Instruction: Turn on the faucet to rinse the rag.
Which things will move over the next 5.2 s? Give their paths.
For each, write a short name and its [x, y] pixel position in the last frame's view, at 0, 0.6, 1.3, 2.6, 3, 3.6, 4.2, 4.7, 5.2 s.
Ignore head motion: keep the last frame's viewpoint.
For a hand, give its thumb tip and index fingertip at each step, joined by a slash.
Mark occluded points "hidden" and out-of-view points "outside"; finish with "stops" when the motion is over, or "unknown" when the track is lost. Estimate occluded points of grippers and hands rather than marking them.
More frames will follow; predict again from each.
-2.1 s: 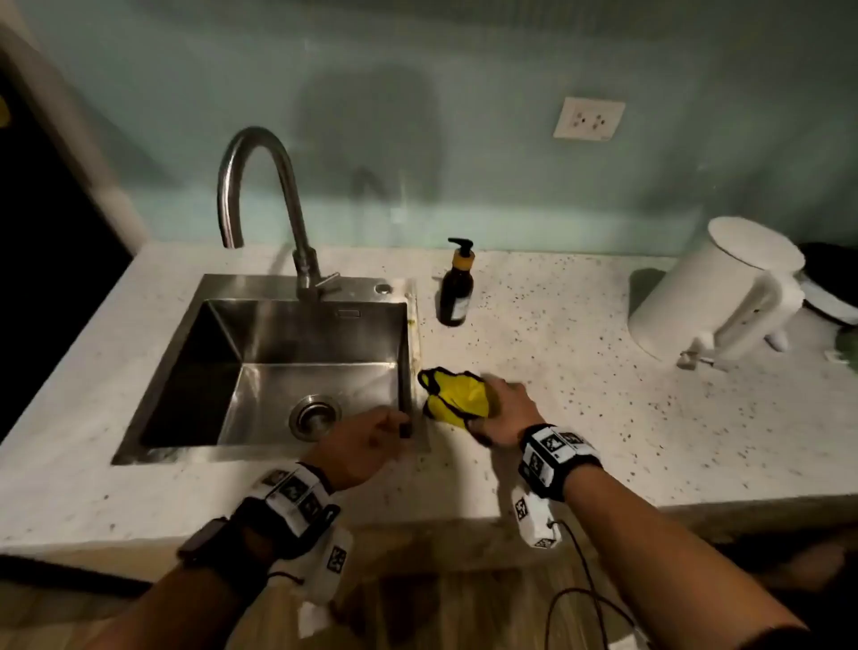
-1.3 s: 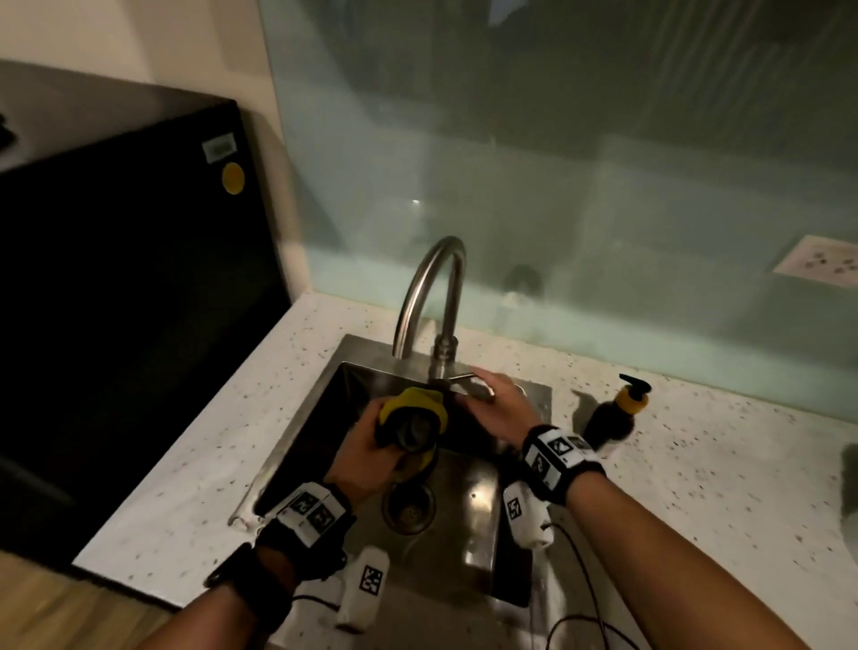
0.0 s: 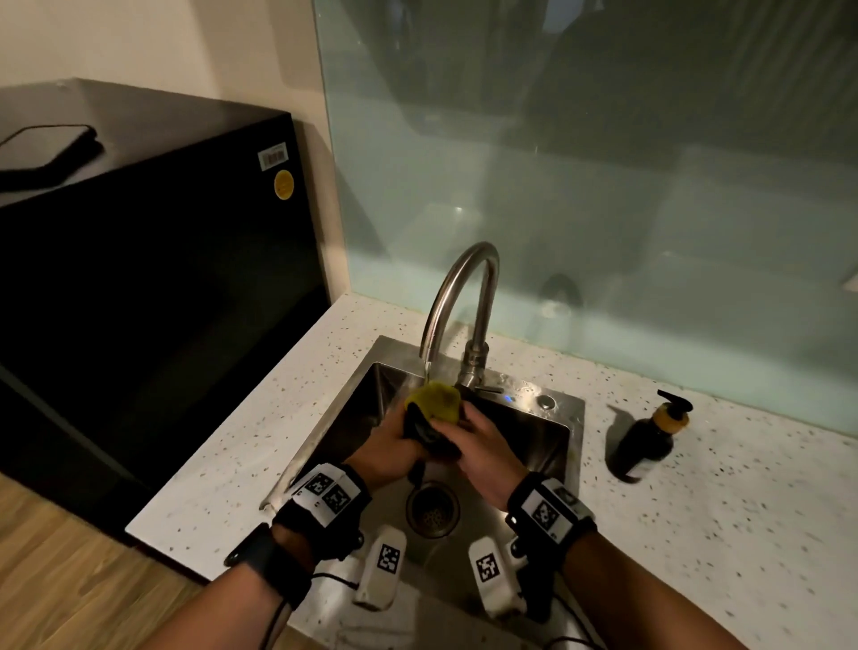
yellow and black rag: [433, 415] [436, 406] [435, 406] [438, 405] [435, 413] [425, 407] [421, 398] [427, 392] [433, 391]
left hand: [436, 453]/[431, 389] [442, 401]/[437, 388] [435, 398]/[426, 382] [451, 399]/[443, 383] [437, 399]/[435, 389] [424, 406]/[424, 412] [445, 396]/[420, 365] [439, 409]/[436, 387] [440, 423]/[429, 369]
right hand: [434, 416]/[431, 400] [429, 428]/[436, 402] [427, 430]/[440, 392] [435, 427]/[433, 385] [422, 440]/[422, 401] [409, 445]/[418, 396] [443, 404]/[428, 399] [443, 390]/[433, 379] [447, 389]/[451, 380]

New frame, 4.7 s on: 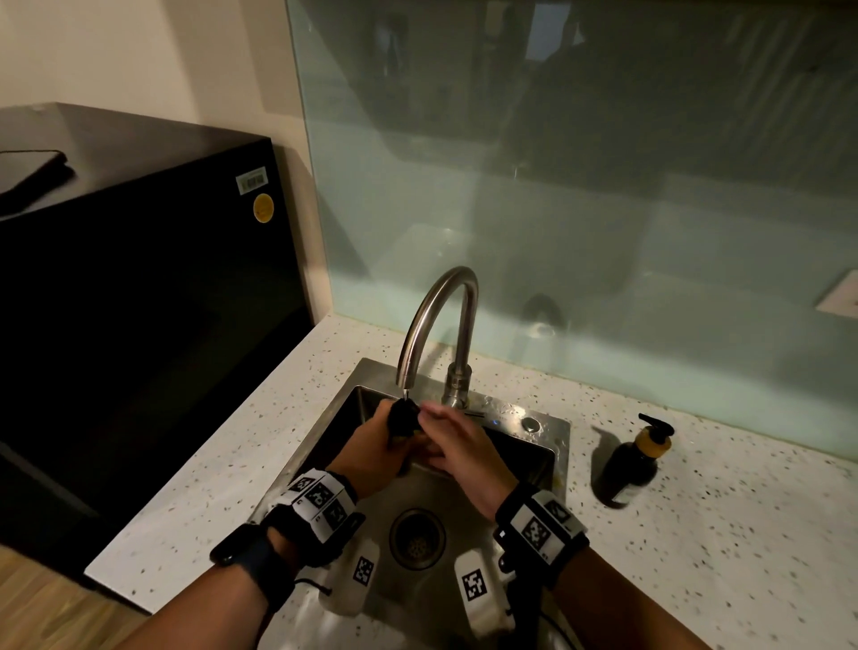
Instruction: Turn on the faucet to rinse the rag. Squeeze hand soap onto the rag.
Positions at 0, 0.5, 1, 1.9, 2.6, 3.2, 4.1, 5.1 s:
yellow and black rag: [405, 420] [411, 418] [407, 429] [411, 428] [408, 422] [412, 423] [405, 433] [458, 502]
left hand: [417, 437]/[415, 413] [419, 452]/[408, 395] [412, 410]/[413, 406] [426, 431]/[420, 407] [421, 406]/[414, 395] [425, 433]/[409, 398] [409, 466]/[411, 408] [471, 525]/[470, 473]
right hand: [420, 418]/[411, 406] [425, 416]/[430, 407] [412, 456]/[398, 416] [419, 439]/[419, 434] [418, 441]/[416, 437] [409, 440]/[414, 438] [413, 451]/[415, 429] [600, 471]/[651, 424]

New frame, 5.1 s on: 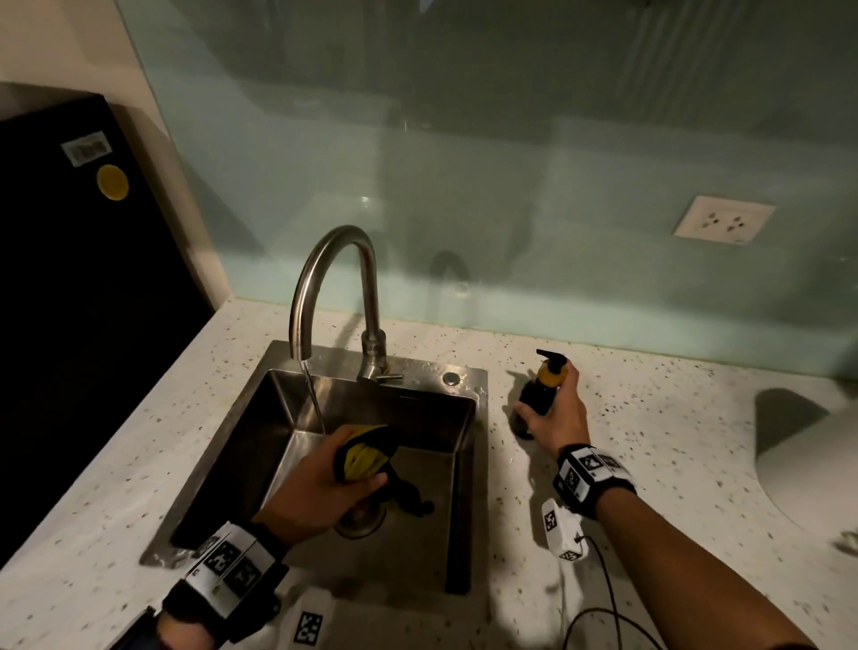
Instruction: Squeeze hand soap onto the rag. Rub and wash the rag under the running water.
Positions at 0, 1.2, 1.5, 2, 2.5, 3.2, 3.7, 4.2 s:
yellow and black rag: [371, 462] [309, 447] [303, 444] [301, 442] [300, 441] [302, 446] [320, 439] [300, 434]
dark pump soap bottle: [539, 397] [341, 447] [334, 437] [336, 439] [334, 443] [528, 392] stops
left hand: [385, 482]/[382, 432] [328, 453]/[322, 417] [326, 450]/[319, 414] [319, 449]/[312, 415] [320, 448]/[314, 413] [317, 457]/[311, 424] [331, 452]/[327, 416] [338, 453]/[325, 396]
right hand: [511, 407]/[550, 357] [344, 474]/[315, 407] [335, 466]/[307, 382] [340, 474]/[305, 382] [333, 467]/[312, 405] [526, 365]/[542, 355] [439, 388]/[451, 355] [306, 429]/[304, 407]

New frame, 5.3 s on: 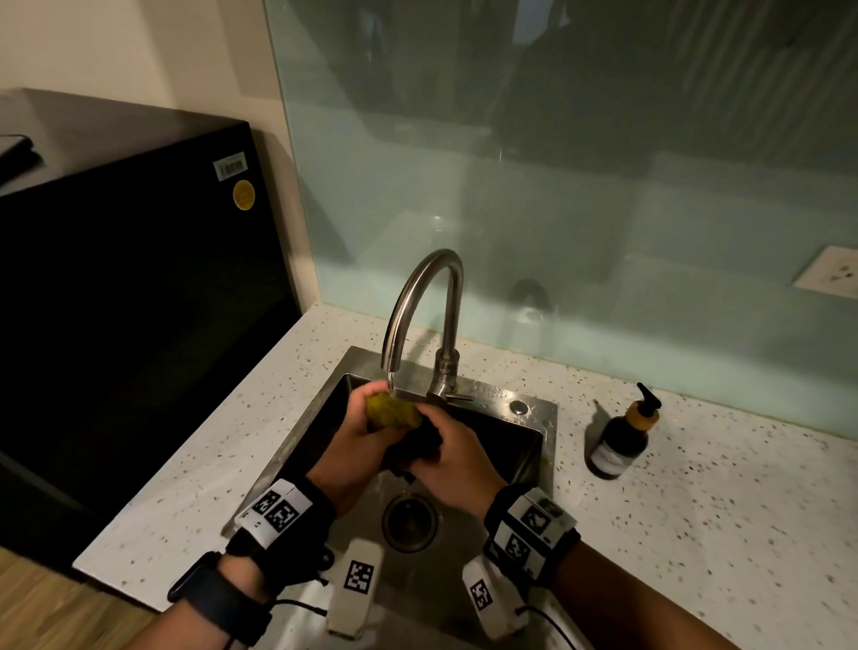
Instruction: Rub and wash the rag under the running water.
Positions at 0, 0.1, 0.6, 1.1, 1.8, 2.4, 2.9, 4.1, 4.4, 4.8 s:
yellow and black rag: [399, 423] [400, 423] [385, 416] [397, 411] [392, 396] [395, 410] [390, 416] [395, 409] [392, 413] [384, 413]
left hand: [405, 433]/[399, 389] [406, 428]/[396, 385] [386, 401]/[385, 395] [394, 416]/[395, 398] [394, 411]/[390, 391] [412, 417]/[402, 386] [401, 411]/[390, 394] [396, 414]/[398, 402] [404, 420]/[388, 386] [369, 402]/[373, 387]
right hand: [397, 459]/[401, 403] [411, 445]/[405, 410] [373, 465]/[385, 386] [396, 432]/[397, 388] [387, 394]/[393, 392] [404, 421]/[400, 410] [403, 440]/[395, 409] [377, 454]/[389, 379] [386, 441]/[384, 412] [370, 454]/[382, 386]

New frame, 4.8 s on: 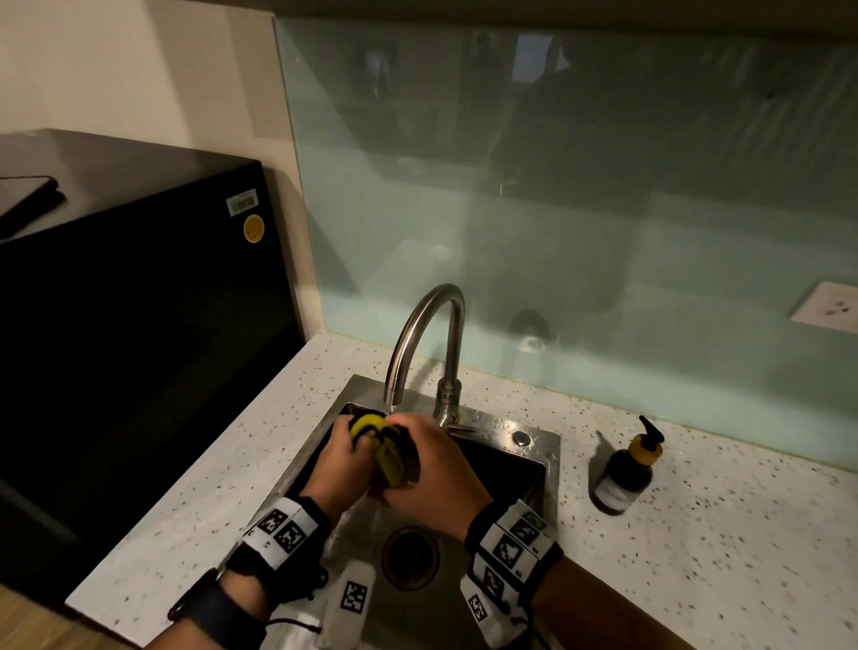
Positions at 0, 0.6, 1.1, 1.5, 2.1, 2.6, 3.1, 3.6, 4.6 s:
left hand: [371, 434]/[375, 420] [393, 431]/[392, 424] [410, 467]/[405, 422] [383, 435]/[384, 425] [387, 428]/[388, 425] [398, 447]/[396, 424] [405, 448]/[391, 422] [397, 431]/[387, 429] [399, 441]/[389, 411]
right hand: [371, 488]/[384, 419] [374, 483]/[392, 410] [396, 473]/[388, 451] [372, 496]/[385, 426] [380, 489]/[385, 428] [395, 470]/[385, 421] [399, 464]/[392, 436] [378, 487]/[396, 430] [383, 475]/[388, 417]

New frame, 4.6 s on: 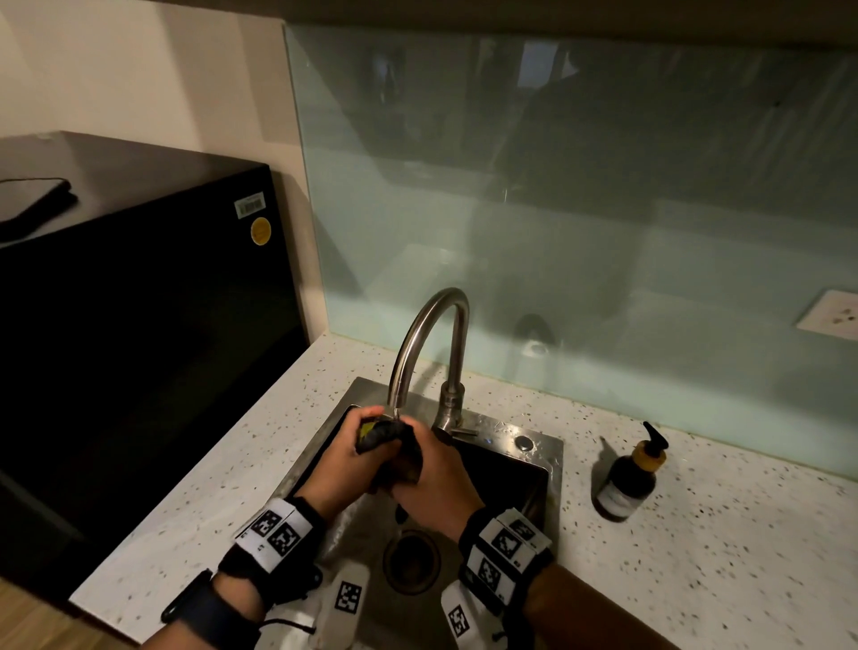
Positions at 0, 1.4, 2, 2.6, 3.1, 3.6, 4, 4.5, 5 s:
left hand: [402, 443]/[392, 413] [415, 456]/[403, 430] [416, 449]/[399, 422] [377, 465]/[383, 428] [412, 434]/[394, 413] [403, 429]/[396, 427] [405, 430]/[396, 418] [392, 413]/[372, 413] [363, 403]/[383, 412]
right hand: [386, 477]/[392, 419] [390, 468]/[394, 440] [394, 484]/[393, 435] [389, 451]/[401, 411] [403, 468]/[400, 435] [388, 476]/[391, 427] [386, 468]/[395, 423] [394, 468]/[410, 455] [397, 445]/[409, 435]

